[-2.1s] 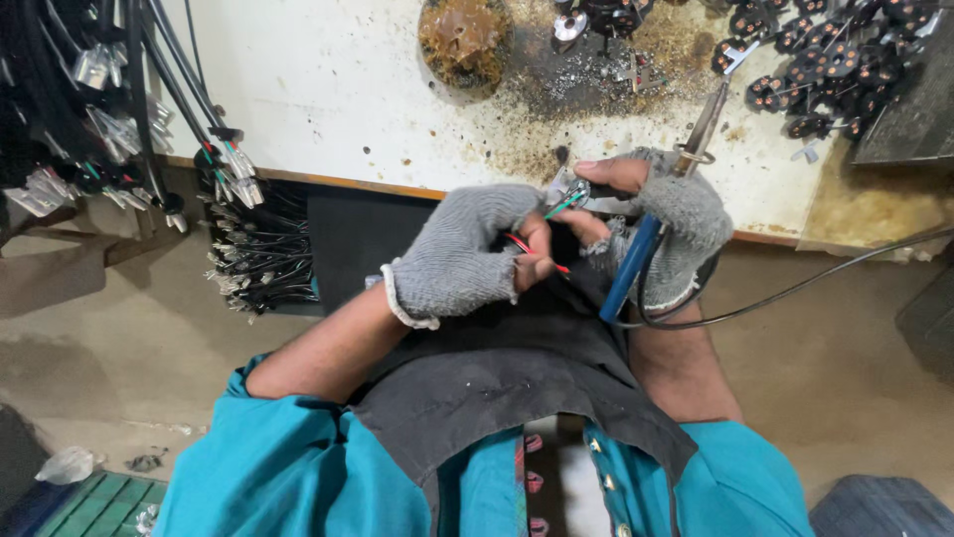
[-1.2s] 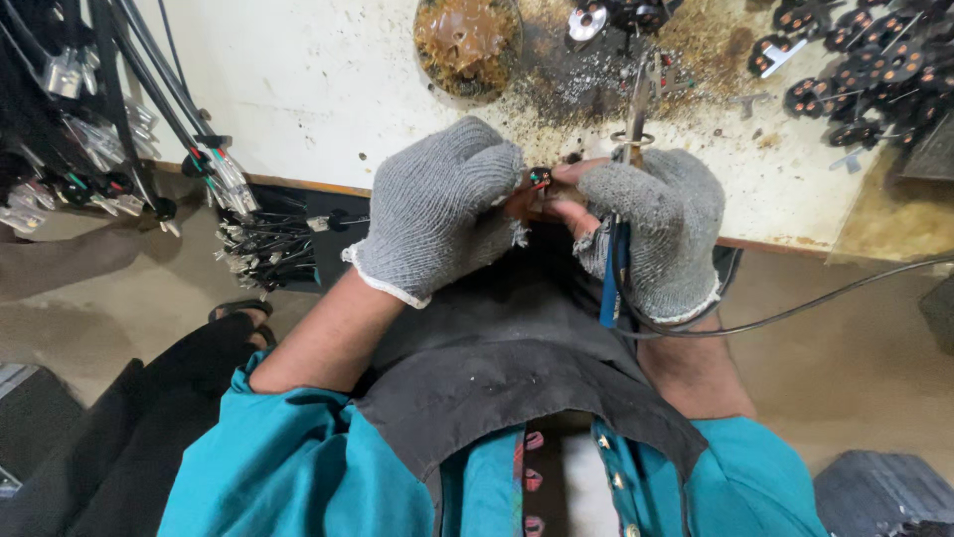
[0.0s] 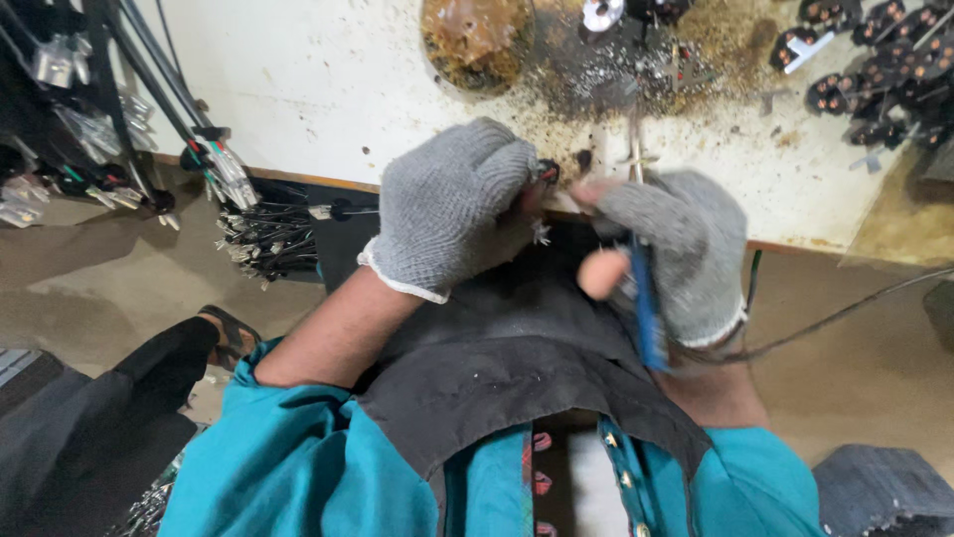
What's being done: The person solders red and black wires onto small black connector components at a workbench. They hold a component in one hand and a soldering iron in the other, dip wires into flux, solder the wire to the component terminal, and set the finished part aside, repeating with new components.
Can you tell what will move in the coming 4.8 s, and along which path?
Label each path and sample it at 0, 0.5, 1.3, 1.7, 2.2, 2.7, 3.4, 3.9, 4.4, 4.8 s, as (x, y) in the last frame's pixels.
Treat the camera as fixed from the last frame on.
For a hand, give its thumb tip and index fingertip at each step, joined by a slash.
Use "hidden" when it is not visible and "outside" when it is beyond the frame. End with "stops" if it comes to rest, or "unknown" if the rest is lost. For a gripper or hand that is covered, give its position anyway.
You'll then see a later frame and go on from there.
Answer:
blue-handled soldering iron: (639, 239) (618, 269) (611, 265) (616, 268) (610, 271) (607, 268) (916, 82) (657, 210) (676, 172) (679, 157)
round black connector with copper terminals: (794, 49) (794, 49) (794, 49) (794, 49) (794, 49) (794, 49) (796, 34) (586, 170) (605, 137) (611, 127)
left hand: (535, 191)/(520, 174) (535, 192)/(530, 155) (534, 190)/(529, 155) (534, 186)/(529, 149) (533, 183)/(531, 149) (529, 191)/(526, 156) (535, 184)/(517, 179) (533, 182)/(515, 180) (517, 186)/(512, 172) (527, 184)/(522, 172)
right hand: (564, 241)/(587, 194) (579, 253)/(591, 231) (574, 250)/(581, 228) (580, 252)/(585, 233) (573, 265)/(578, 249) (566, 245)/(583, 228) (798, 27)/(897, 20) (597, 199)/(597, 183) (603, 148)/(647, 110) (609, 144)/(654, 123)

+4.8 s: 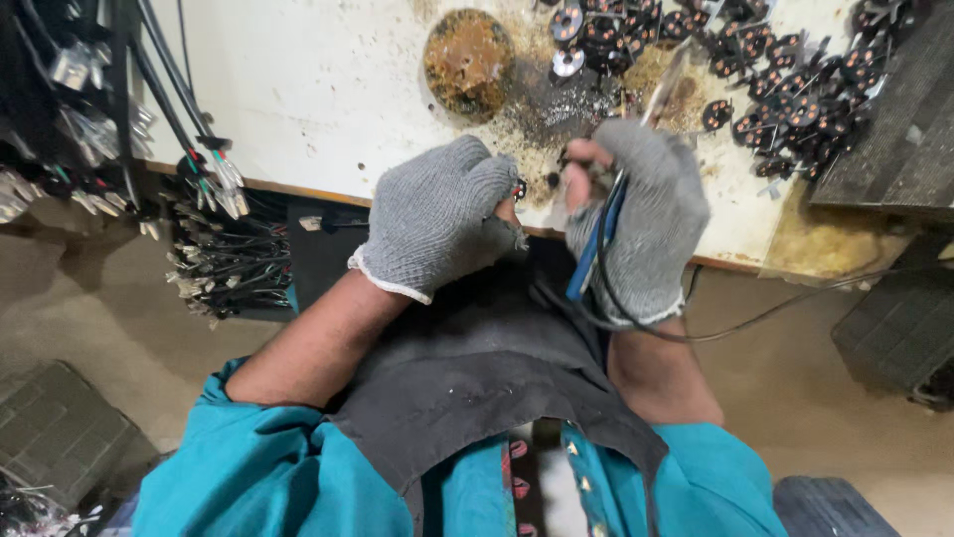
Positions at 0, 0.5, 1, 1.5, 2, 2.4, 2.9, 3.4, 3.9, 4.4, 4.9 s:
blue-handled soldering iron: (626, 173) (571, 249) (633, 204) (599, 207) (630, 196) (646, 207) (639, 209) (605, 201) (592, 180) (590, 186) (657, 245)
black cable with red and green wires: hidden hidden hidden hidden hidden hidden hidden hidden outside (94, 46) (486, 263)
round black connector with copper terminals: (571, 158) (570, 166) (573, 172) (569, 170) (566, 168) (563, 167) (563, 167) (563, 167) (536, 161) stops
left hand: (506, 198)/(503, 187) (511, 193)/(502, 190) (521, 206)/(504, 196) (507, 215)/(483, 204) (506, 217)/(492, 204) (511, 211)/(498, 201) (487, 223)/(490, 174) (638, 164)/(746, 94) (158, 51)/(105, 42) (120, 40)/(95, 45) (469, 284)/(462, 262)
right hand: (572, 163)/(606, 147) (549, 218)/(541, 210) (568, 191)/(595, 178) (544, 206)/(563, 186) (555, 184)/(584, 168) (574, 214)/(654, 184) (542, 205)/(581, 167) (581, 171)/(589, 147) (528, 173)/(541, 137) (521, 179)/(547, 132) (550, 244)/(568, 218)

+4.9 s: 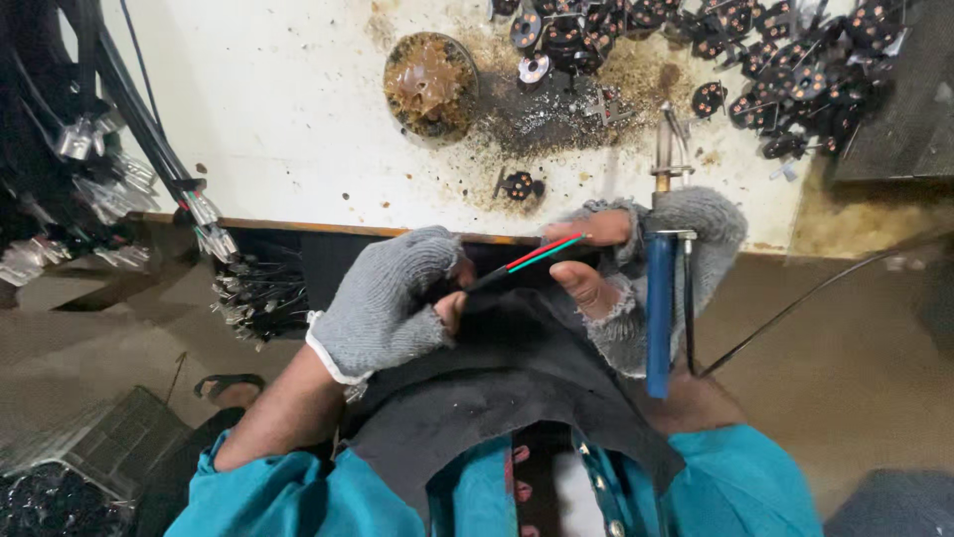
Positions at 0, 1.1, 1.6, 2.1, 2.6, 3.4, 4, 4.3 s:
blue-handled soldering iron: (660, 251) (667, 246) (652, 229) (659, 231) (650, 245) (675, 253) (663, 250) (654, 245)
black cable with red and green wires: (480, 283) (493, 258) (493, 246) (490, 249) (498, 235) (499, 242) (488, 269) (487, 262)
left hand: (464, 307)/(457, 284) (534, 261)/(524, 249) (521, 250)/(522, 236) (525, 244)/(517, 228) (516, 235)/(516, 222) (537, 258)/(556, 207) (532, 274)/(500, 258) (530, 264)/(519, 240)
right hand: (547, 259)/(565, 229) (553, 252)/(590, 221) (559, 246)/(610, 209) (553, 244)/(583, 214) (560, 260)/(563, 238) (573, 255)/(588, 243) (565, 259)/(579, 247) (560, 254)/(572, 245)

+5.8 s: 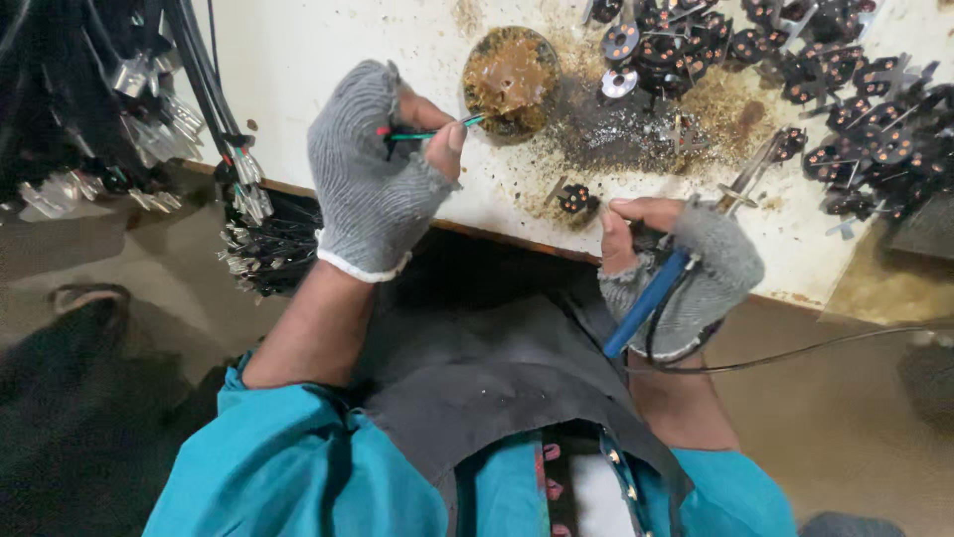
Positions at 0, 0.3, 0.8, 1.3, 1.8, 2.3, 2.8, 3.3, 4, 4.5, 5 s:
blue-handled soldering iron: (690, 246) (670, 234) (641, 235) (676, 293) (642, 298) (620, 312) (606, 307) (630, 313) (606, 314) stops
black cable with red and green wires: (388, 137) (393, 130) (408, 132) (509, 231) (520, 223) stops
left hand: (457, 129)/(434, 141) (465, 116)/(434, 130) (471, 118)/(438, 135) (538, 251)/(533, 220) (533, 240)/(537, 209) (541, 241)/(538, 200) (540, 240)/(546, 188) stops
right hand: (614, 216)/(631, 215) (602, 200)/(615, 186) (570, 218)/(606, 234) (627, 325)/(629, 273) (619, 288)/(636, 261) (575, 303)/(589, 277) (578, 283)/(598, 313) (587, 300)/(601, 272) (579, 294)/(590, 278) (581, 297)/(589, 279) (578, 303)/(589, 284)

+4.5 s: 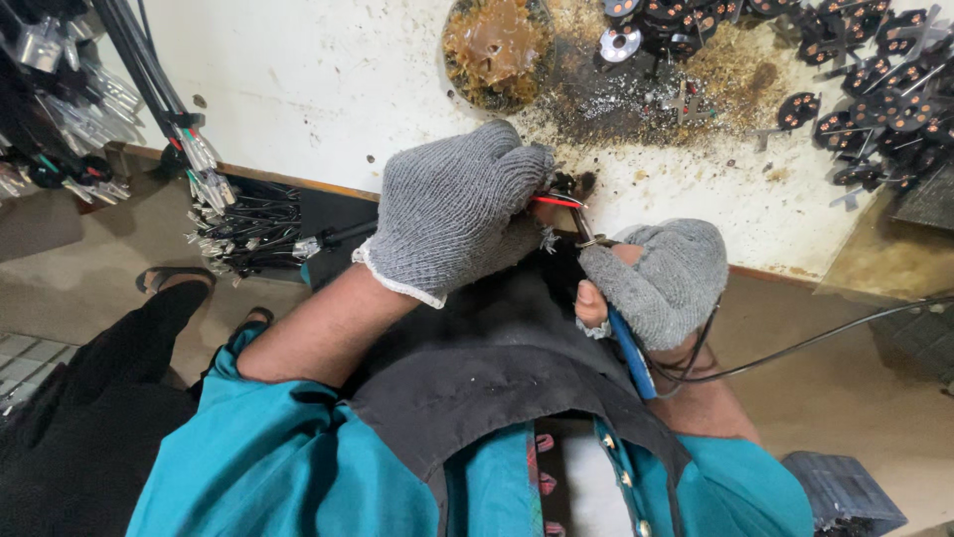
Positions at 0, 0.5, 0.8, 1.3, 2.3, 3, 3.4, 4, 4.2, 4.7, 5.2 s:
blue-handled soldering iron: (610, 295) (611, 296) (619, 294) (615, 292) (683, 222) (713, 235) (687, 229) (677, 235) (679, 243) (683, 260) (682, 249)
black cable with red and green wires: (517, 203) (518, 203) (519, 202) (519, 203) (521, 204) (515, 202) (521, 204) (524, 211) (509, 220) (516, 231) (520, 226)
left hand: (540, 219)/(540, 166) (539, 218)/(543, 163) (535, 219)/(538, 169) (538, 221)/(540, 169) (541, 217)/(534, 179) (540, 219)/(535, 180) (541, 215)/(530, 184) (549, 217)/(543, 182) (548, 245)/(553, 192) (550, 246)/(552, 226) (549, 243)/(546, 226)
right hand: (579, 282)/(588, 264) (575, 287)/(587, 268) (579, 280)/(593, 258) (576, 281)/(589, 258) (604, 210)/(671, 166) (602, 215)/(713, 194) (575, 211)/(644, 193) (569, 215)/(643, 204) (571, 224)/(583, 216) (588, 237)/(671, 231) (583, 239)/(660, 219)

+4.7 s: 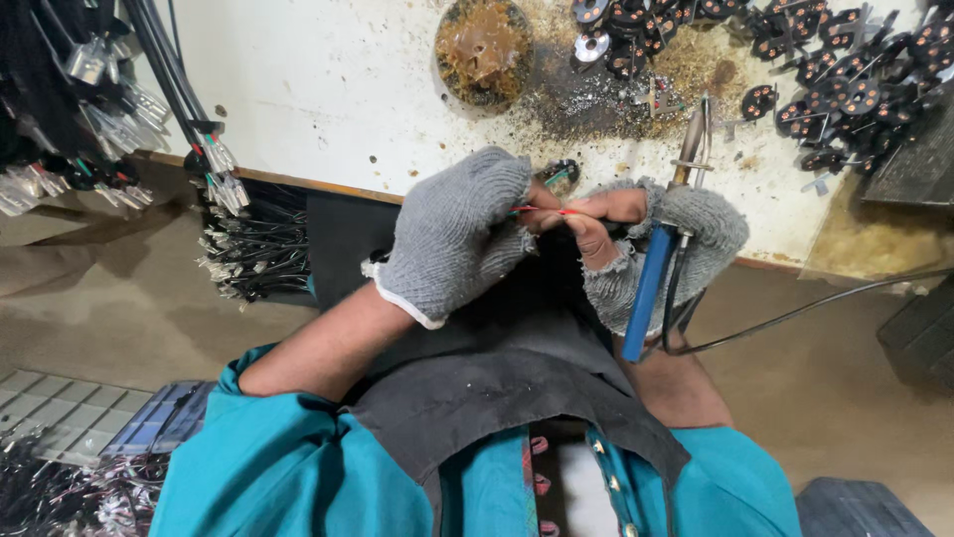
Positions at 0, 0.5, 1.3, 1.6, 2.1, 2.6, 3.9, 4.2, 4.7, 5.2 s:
blue-handled soldering iron: (666, 231) (665, 221) (666, 223) (693, 247) (682, 190) (684, 203) (601, 233) (638, 211) (615, 205) (612, 207)
black cable with red and green wires: (510, 213) (513, 207) (513, 218) (453, 214) (366, 70) (366, 71) (513, 233) (505, 200) (516, 191) (519, 195)
round black connector with copper terminals: (563, 173) (564, 174) (565, 168) (511, 114) (409, 12) (408, 14) (551, 213) (548, 181) stops
left hand: (542, 226)/(542, 205) (541, 222)/(537, 205) (536, 231)/(530, 208) (499, 190)/(471, 198) (420, 67)/(394, 68) (422, 58)/(399, 59) (532, 245)/(522, 228) (528, 221)/(521, 198) (535, 205)/(519, 185) (543, 187)/(530, 181)
right hand: (577, 216)/(653, 206) (573, 220)/(643, 195) (582, 220)/(665, 190) (579, 220)/(646, 191) (599, 168)/(644, 157) (595, 176)/(617, 181) (564, 218)/(557, 203) (565, 201)/(578, 169) stops

